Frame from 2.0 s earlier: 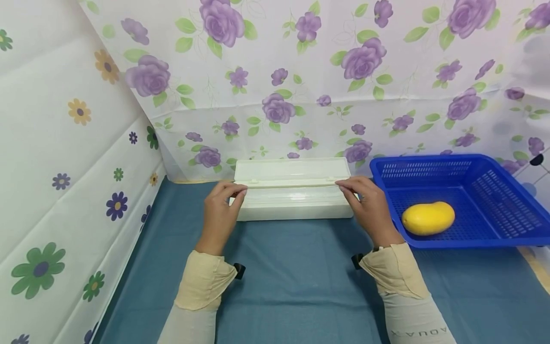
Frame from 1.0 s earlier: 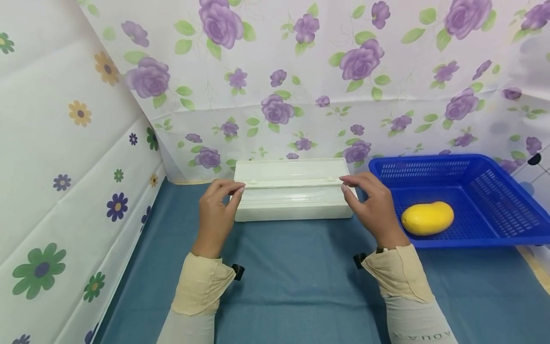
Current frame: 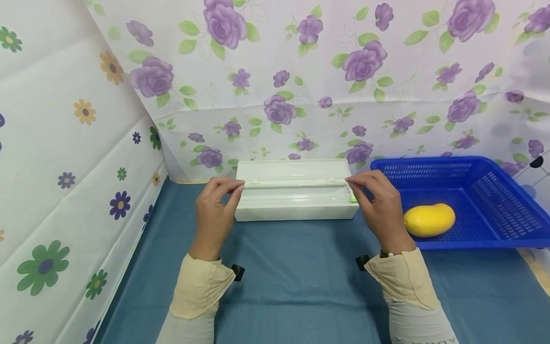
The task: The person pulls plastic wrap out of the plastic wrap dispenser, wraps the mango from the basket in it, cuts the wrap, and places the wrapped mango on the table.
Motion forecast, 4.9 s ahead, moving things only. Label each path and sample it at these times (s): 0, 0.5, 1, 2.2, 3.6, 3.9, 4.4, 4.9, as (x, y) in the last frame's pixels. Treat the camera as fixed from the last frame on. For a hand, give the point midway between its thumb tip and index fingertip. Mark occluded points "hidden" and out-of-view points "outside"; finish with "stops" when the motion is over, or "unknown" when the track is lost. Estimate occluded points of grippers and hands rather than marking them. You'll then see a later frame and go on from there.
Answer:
clear plastic wrap sheet: (295, 187) (296, 188) (296, 188) (296, 189) (298, 214) (300, 230) (300, 247) (298, 258)
left hand: (241, 184) (239, 184) (237, 183) (231, 183) (230, 225) (231, 249) (235, 275) (239, 295)
right hand: (343, 182) (347, 180) (351, 179) (359, 177) (367, 223) (369, 245) (365, 277) (358, 297)

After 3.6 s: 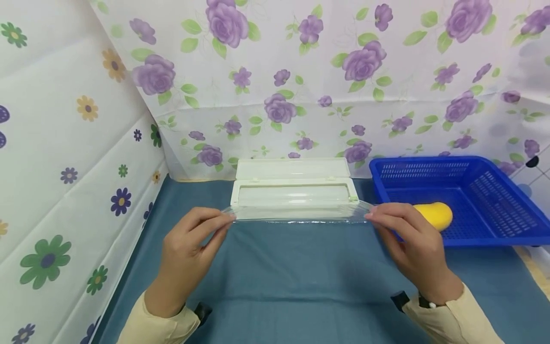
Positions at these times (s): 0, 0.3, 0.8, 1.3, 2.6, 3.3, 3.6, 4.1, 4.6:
clear plastic wrap sheet: (298, 210) (300, 226) (300, 243) (298, 254) stops
left hand: (231, 221) (232, 245) (236, 271) (239, 291) (247, 292) (250, 287) stops
right hand: (366, 220) (368, 241) (364, 272) (357, 293) (347, 297) (374, 246) (386, 232) (400, 217) (410, 210)

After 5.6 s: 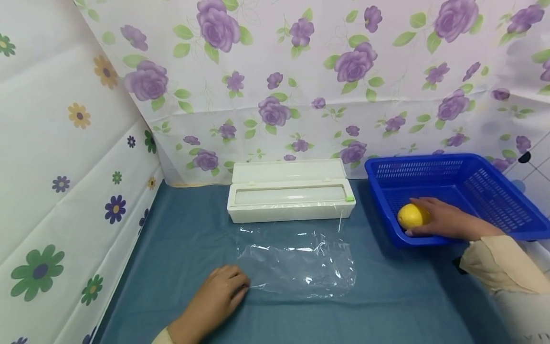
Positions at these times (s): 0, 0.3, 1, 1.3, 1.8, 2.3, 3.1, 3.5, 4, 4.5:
yellow mango: (414, 216) (413, 216) (411, 208) (412, 205) (416, 198) (413, 192) (389, 198) (380, 202) (365, 207) (346, 213)
right hand: (401, 215) (407, 213) (406, 208) (406, 205) (408, 199) (404, 192) (379, 198) (370, 203) (355, 207) (337, 212)

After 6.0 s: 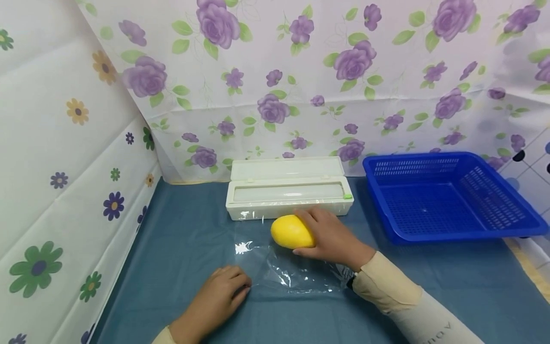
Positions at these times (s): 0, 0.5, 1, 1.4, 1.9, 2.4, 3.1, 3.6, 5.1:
clear plastic wrap sheet: (290, 259) (289, 258) (288, 260) (289, 259) (291, 258) (292, 257) (293, 257) (295, 257) (296, 240)
left hand: (248, 285) (248, 285) (249, 285) (249, 285) (248, 284) (248, 284) (248, 283) (246, 279) (248, 239)
right hand: (290, 230) (284, 235) (283, 238) (284, 237) (304, 240) (334, 272) (342, 281) (344, 273) (342, 236)

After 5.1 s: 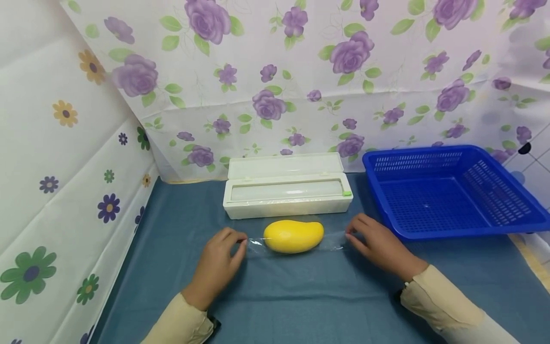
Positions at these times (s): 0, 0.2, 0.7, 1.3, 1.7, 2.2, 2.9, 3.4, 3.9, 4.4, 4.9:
yellow mango: (293, 236) (293, 236) (293, 236) (293, 236) (292, 231) (291, 228) (291, 223) (292, 222) (291, 220) (290, 220) (289, 214)
clear plastic wrap sheet: (294, 239) (294, 237) (294, 233) (292, 234) (291, 233) (290, 231) (290, 226) (291, 225) (291, 223) (290, 221) (289, 213)
left hand: (245, 239) (244, 235) (246, 228) (246, 226) (245, 225) (244, 223) (282, 233) (282, 231) (281, 221) (282, 216) (282, 211)
right hand: (341, 234) (339, 231) (335, 224) (314, 230) (292, 246) (291, 244) (290, 235) (289, 233) (289, 227) (289, 220) (290, 208)

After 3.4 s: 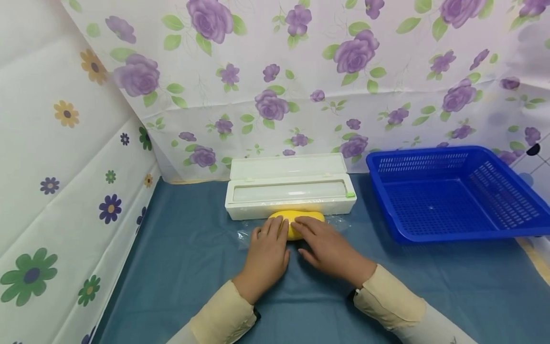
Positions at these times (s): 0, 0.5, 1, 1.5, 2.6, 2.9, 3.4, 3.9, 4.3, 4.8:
yellow mango: (295, 224) (294, 222) (293, 221) (291, 216) (291, 207) (289, 206) (292, 200) (294, 197) stops
clear plastic wrap sheet: (294, 226) (294, 225) (293, 223) (291, 215) (291, 207) (289, 206) (292, 200) (294, 198) stops
left hand: (285, 232) (283, 223) (284, 217) (284, 212) (279, 196) (277, 194) (284, 199) (278, 197) stops
right hand: (292, 235) (292, 228) (291, 221) (292, 209) (297, 195) (290, 205) (294, 202) (300, 197) (302, 194) (303, 192)

